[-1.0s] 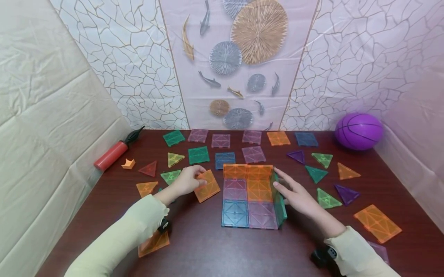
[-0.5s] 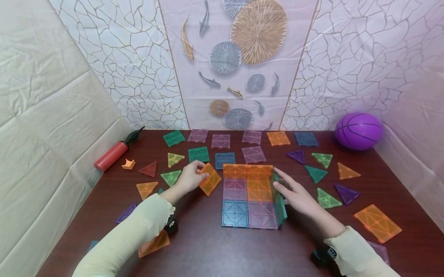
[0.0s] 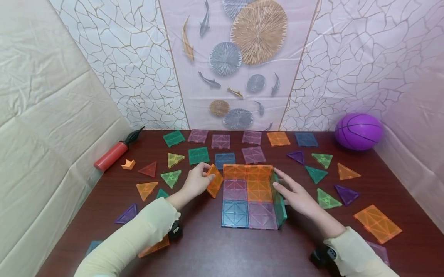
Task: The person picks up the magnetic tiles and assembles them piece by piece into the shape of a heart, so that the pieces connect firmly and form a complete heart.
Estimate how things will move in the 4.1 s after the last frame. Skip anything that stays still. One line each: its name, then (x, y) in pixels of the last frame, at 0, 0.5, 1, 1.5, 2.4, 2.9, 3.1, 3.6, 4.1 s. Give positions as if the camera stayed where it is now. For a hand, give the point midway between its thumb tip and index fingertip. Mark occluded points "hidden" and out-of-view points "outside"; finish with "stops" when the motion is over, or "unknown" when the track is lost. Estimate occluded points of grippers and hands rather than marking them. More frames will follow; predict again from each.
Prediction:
orange square magnetic tile: (155, 245) (155, 245) (155, 245) (155, 245) (154, 236) (154, 236) (157, 234) (163, 227) (180, 213)
left hand: (218, 171) (226, 172) (226, 173) (202, 188) (167, 226) (168, 229) (169, 226) (174, 215) (187, 202)

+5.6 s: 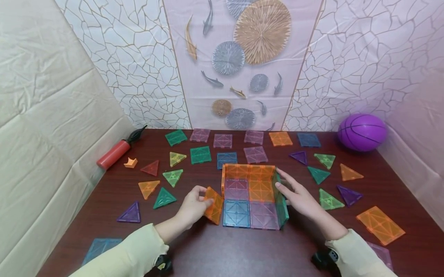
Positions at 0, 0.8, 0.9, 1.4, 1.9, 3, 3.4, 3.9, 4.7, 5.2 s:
blue square magnetic tile: (99, 249) (99, 249) (99, 249) (99, 249) (99, 249) (107, 247) (122, 244) (159, 226) (243, 204) (265, 218)
left hand: (217, 195) (228, 194) (225, 193) (175, 199) (117, 224) (117, 246) (131, 240) (167, 221) (245, 202) (268, 217)

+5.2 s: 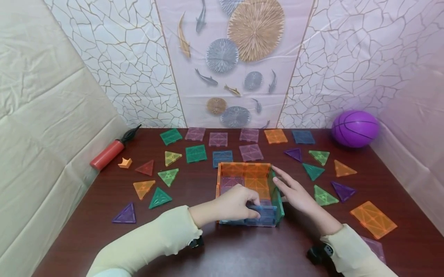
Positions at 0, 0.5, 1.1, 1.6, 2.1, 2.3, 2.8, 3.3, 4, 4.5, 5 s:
blue square magnetic tile: (261, 215) (269, 226) (267, 222) stops
green square magnetic tile: (196, 153) (196, 153) (196, 153) (196, 153) (196, 153) (196, 153) (196, 153) (198, 152) (198, 153) (191, 155) (187, 199)
left hand: (263, 214) (273, 224) (271, 219) (274, 207) (237, 151) (222, 146) (207, 146) (206, 151) (204, 147) (197, 152) (196, 198)

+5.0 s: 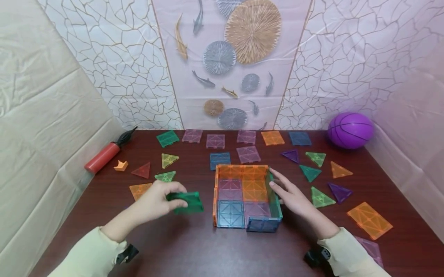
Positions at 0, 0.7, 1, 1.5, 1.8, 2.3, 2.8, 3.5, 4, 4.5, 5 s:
green square magnetic tile: (185, 202) (218, 237) (232, 225) (236, 222) (234, 224) (234, 224) (230, 225) stops
pink square magnetic tile: (370, 249) (370, 249) (370, 249) (370, 249) (370, 249) (370, 249) (370, 249) (370, 249) (370, 249) (370, 249) (361, 251)
left hand: (193, 201) (225, 237) (238, 227) (242, 220) (239, 223) (243, 213) (223, 189) (224, 196) (217, 177) (220, 165) (220, 167)
right hand: (273, 174) (273, 174) (274, 174) (274, 175) (274, 175) (274, 175) (276, 178) (275, 183) (284, 183) (340, 220) (352, 250)

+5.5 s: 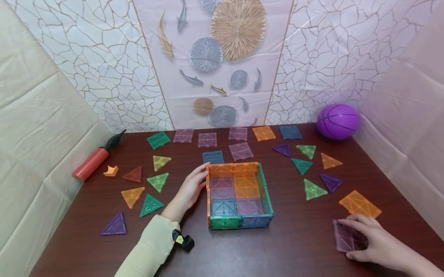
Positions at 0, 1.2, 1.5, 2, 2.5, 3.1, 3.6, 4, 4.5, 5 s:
pink square magnetic tile: (350, 236) (233, 171) (223, 171) (220, 175) stops
right hand: (343, 236) (232, 172) (222, 171) (219, 175) (226, 172) (297, 183) (342, 195) (355, 199) (355, 203) (358, 201)

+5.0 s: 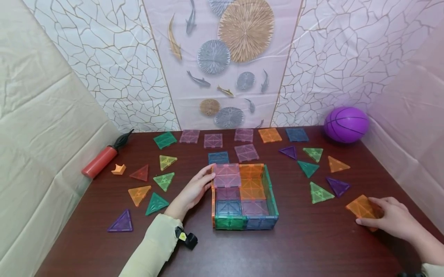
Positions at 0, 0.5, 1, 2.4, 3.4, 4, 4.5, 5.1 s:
orange square magnetic tile: (364, 210) (364, 211) (329, 180) (254, 175) stops
blue square magnetic tile: (219, 158) (219, 158) (219, 158) (219, 158) (219, 158) (216, 154) (235, 157) (263, 200)
left hand: (220, 168) (220, 168) (220, 168) (220, 167) (219, 157) (217, 154) (234, 158) (261, 198)
right hand: (366, 207) (365, 206) (328, 180) (254, 176) (258, 174) (259, 174) (260, 168) (262, 164)

